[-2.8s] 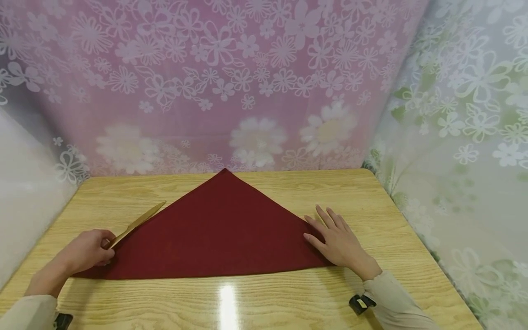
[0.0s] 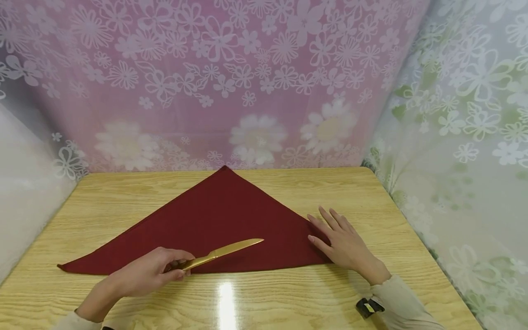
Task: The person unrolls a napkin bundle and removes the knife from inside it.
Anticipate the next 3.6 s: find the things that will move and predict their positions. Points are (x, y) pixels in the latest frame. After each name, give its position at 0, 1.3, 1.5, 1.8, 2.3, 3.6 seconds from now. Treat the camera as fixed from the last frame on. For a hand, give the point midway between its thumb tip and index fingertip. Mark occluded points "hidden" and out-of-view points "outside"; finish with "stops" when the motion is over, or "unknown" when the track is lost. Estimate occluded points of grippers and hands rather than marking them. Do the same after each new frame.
gold table knife: (217, 254) (222, 279) (224, 277) (223, 276) (222, 273) (222, 279)
left hand: (198, 270) (206, 284) (206, 282) (204, 282) (200, 278) (202, 283)

